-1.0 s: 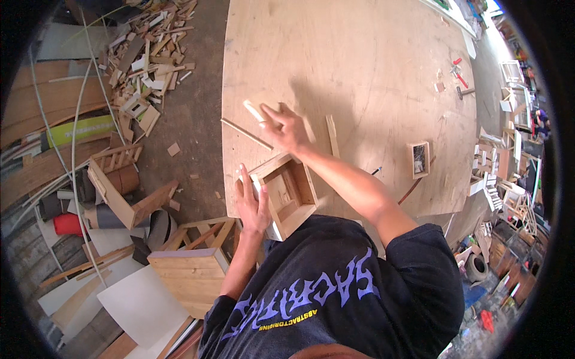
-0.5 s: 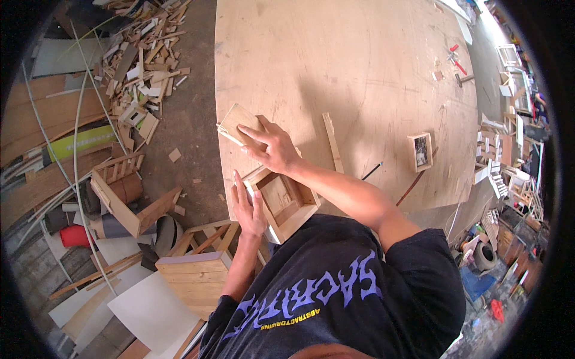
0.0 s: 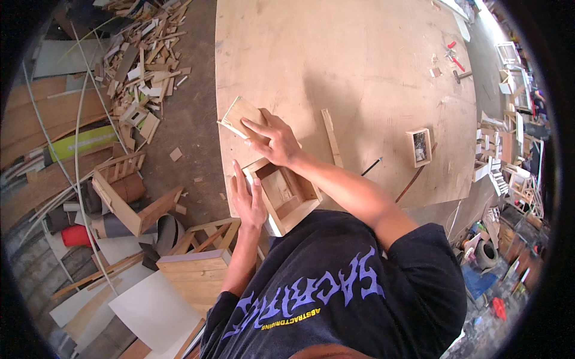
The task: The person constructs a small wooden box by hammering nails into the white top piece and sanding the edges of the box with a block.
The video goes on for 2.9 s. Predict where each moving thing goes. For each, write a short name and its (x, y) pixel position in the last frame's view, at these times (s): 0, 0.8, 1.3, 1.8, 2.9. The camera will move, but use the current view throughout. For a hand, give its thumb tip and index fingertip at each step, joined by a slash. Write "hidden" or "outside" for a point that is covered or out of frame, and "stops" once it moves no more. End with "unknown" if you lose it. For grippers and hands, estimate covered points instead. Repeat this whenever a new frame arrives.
small open wooden box: (282, 193) (283, 192) (281, 195) (282, 192) (269, 192)
wooden sanding block: (243, 119) (275, 118) (259, 140) (272, 127) (327, 140)
left hand: (255, 180)/(235, 164) (258, 181)/(237, 165) (255, 183)/(233, 166) (255, 182)/(235, 165) (245, 194)/(216, 174)
right hand: (251, 139)/(247, 116) (270, 143)/(267, 126) (264, 160)/(261, 139) (272, 142)/(274, 123) (325, 150)/(336, 134)

